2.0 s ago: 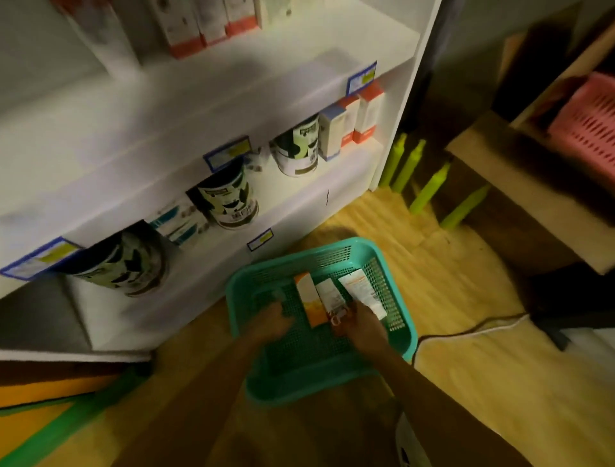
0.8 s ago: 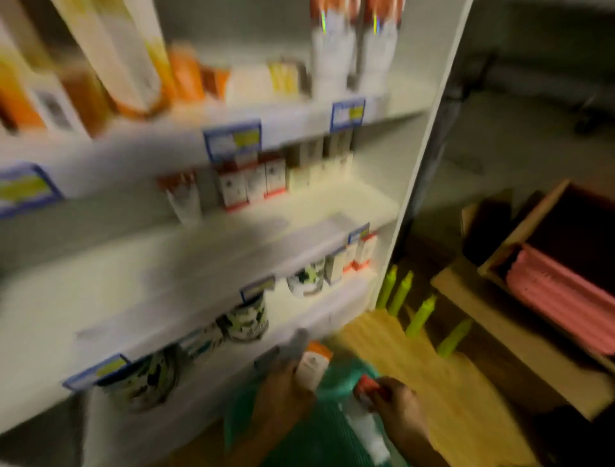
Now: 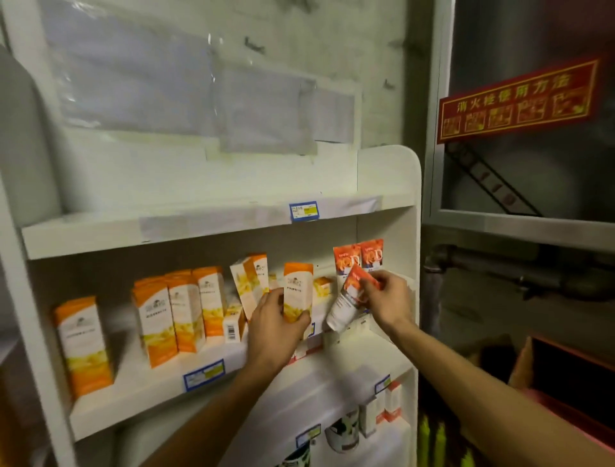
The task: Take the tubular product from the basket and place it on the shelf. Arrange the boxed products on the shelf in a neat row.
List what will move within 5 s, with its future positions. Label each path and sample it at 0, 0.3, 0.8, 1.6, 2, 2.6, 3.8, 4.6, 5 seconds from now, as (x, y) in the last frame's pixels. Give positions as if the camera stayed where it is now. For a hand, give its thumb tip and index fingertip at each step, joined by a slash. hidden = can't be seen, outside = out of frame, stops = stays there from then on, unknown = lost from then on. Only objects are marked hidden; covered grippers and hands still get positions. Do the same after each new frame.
white tube with red end: (350, 299) (334, 282) (324, 276) (330, 276) stops
white tube with red end: outside outside outside outside outside outside (354, 378) (302, 286) (301, 284)
orange and white box: (297, 292) (288, 284) (280, 281) (282, 287) stops
left hand: (308, 313)/(291, 290) (297, 299)/(279, 280) (292, 303)/(270, 269) (321, 352)/(312, 311) outside outside (268, 405)/(279, 375) (251, 347)/(250, 320) (231, 359)/(232, 333)
right hand: (361, 275)/(359, 275) (339, 261)/(339, 254) (321, 276)/(333, 259) (355, 335)/(359, 322) outside outside (347, 414)/(358, 386) (296, 309)/(310, 284) (290, 334)/(310, 305)

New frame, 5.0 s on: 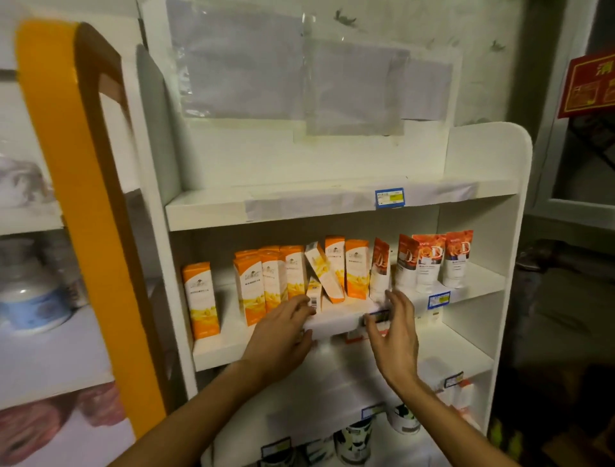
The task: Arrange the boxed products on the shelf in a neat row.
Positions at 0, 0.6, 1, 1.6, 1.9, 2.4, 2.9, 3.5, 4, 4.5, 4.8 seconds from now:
orange and white box: (251, 289) (252, 289) (255, 290) (241, 294) (233, 299) (230, 302) (217, 310) (203, 309) stops
left hand: (315, 332)/(316, 309) (217, 290)/(208, 236) (210, 313)/(204, 258) (203, 310)/(203, 258) (207, 306)/(204, 256) (212, 347)/(199, 295) (205, 373)/(194, 316) (200, 396)/(189, 334) (209, 409)/(202, 342) (271, 329)/(248, 295) (261, 301)/(237, 287)
right hand: (368, 318)/(390, 292) (258, 313)/(267, 291) (254, 311)/(266, 287) (241, 310)/(252, 297) (240, 314)/(242, 301) (236, 317)/(237, 303) (227, 326)/(227, 313) (212, 324)/(216, 307) (269, 304)/(286, 290) (280, 300)/(288, 286) (280, 301)/(288, 286)

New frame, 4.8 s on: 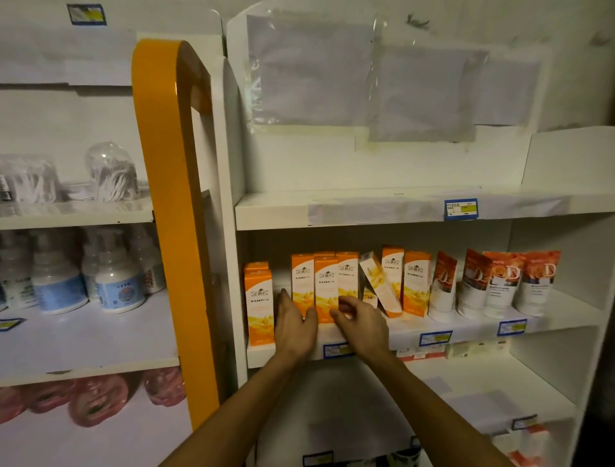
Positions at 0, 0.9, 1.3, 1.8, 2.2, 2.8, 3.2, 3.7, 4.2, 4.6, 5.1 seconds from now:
orange and white box: (327, 289) (328, 292) (325, 294) (321, 295) (311, 299) (308, 301) (301, 303) (284, 303) stops
orange and white box: (303, 285) (305, 288) (307, 289) (308, 287) (299, 289) (298, 291) (293, 293) (281, 293) stops
left hand: (312, 305)/(289, 288) (310, 302)/(302, 300) (317, 309)/(308, 298) (325, 328)/(313, 300) (320, 334)/(304, 299) (318, 358)/(306, 306) (276, 382)/(264, 337) (278, 372)/(260, 330) (279, 376)/(262, 332) (280, 375)/(263, 332) (279, 371)/(257, 328)
right hand: (332, 307)/(340, 293) (338, 308)/(339, 296) (331, 309)/(332, 300) (324, 308)/(322, 302) (315, 313)/(316, 303) (311, 317)/(313, 305) (304, 318)/(306, 300) (282, 321)/(285, 303) (278, 317)/(287, 301) (282, 301)/(283, 290) (272, 322)/(283, 295)

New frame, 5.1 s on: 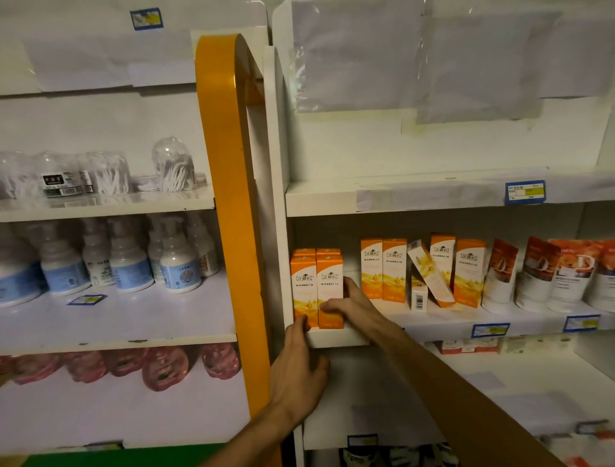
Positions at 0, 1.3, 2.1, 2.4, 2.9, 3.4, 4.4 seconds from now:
left hand: (328, 353)/(306, 311) (317, 362)/(311, 323) (320, 361)/(323, 339) (318, 358)/(319, 332) (323, 350)/(324, 330) (398, 334)/(383, 297) (402, 311)/(367, 287)
right hand: (319, 306)/(329, 281) (314, 309)/(320, 285) (334, 322)/(340, 284) (333, 316)/(333, 282) (333, 318)/(332, 282) (411, 261)/(410, 244) (395, 255)/(392, 237)

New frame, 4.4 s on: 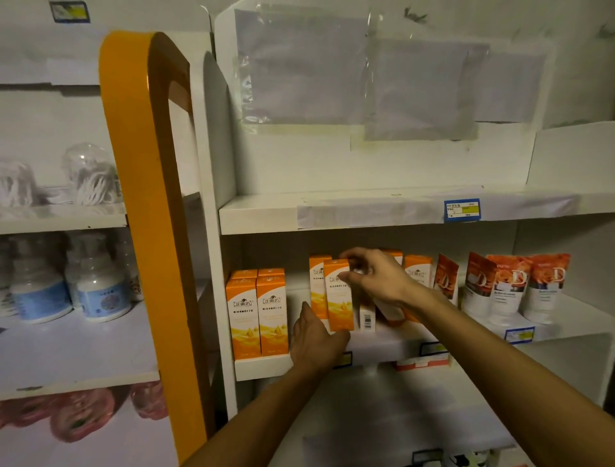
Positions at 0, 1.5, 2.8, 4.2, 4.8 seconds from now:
orange and white box: (339, 296) (335, 297) (343, 301) (324, 309) (300, 312)
orange and white box: (319, 287) (328, 286) (341, 291) (318, 298) (297, 301)
left hand: (350, 332)/(316, 307) (351, 323)/(333, 311) (350, 321)/(335, 313) (329, 370)/(322, 343) (289, 363)/(288, 351)
right hand: (341, 273)/(339, 254) (323, 280)/(334, 253) (336, 295)/(352, 267) (327, 316)/(331, 291) (300, 329)/(301, 302)

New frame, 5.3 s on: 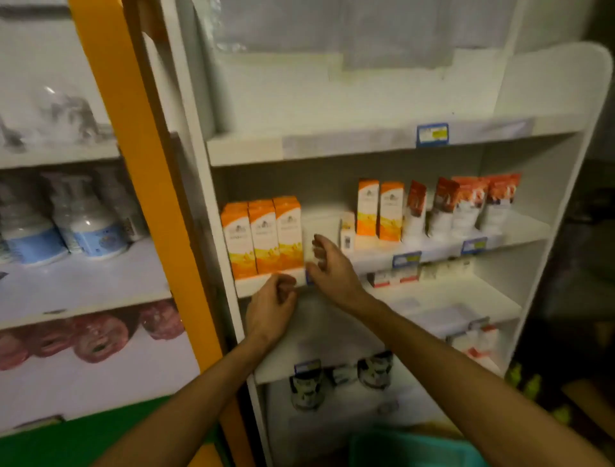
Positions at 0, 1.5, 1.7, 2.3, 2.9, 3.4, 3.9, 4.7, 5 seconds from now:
orange and white box: hidden outside outside (390, 364) (340, 236) (308, 225) stops
orange and white box: (347, 232) (347, 232) (347, 232) (347, 232) (347, 232) (347, 232) (347, 232) (344, 211) (338, 220)
left hand: (296, 291)/(295, 284) outside/(384, 464) (391, 445)/(384, 443) (381, 358)/(377, 354) (299, 258)/(300, 244) (286, 283)/(292, 270) (290, 287)/(293, 279) (291, 291)/(292, 283) (290, 294)/(292, 285)
right hand: (310, 264)/(318, 236) outside outside (376, 391)/(391, 371) (332, 259)/(343, 240) (310, 238)/(314, 221) (316, 233)/(318, 215) (352, 232)/(359, 216) (338, 248)/(342, 224)

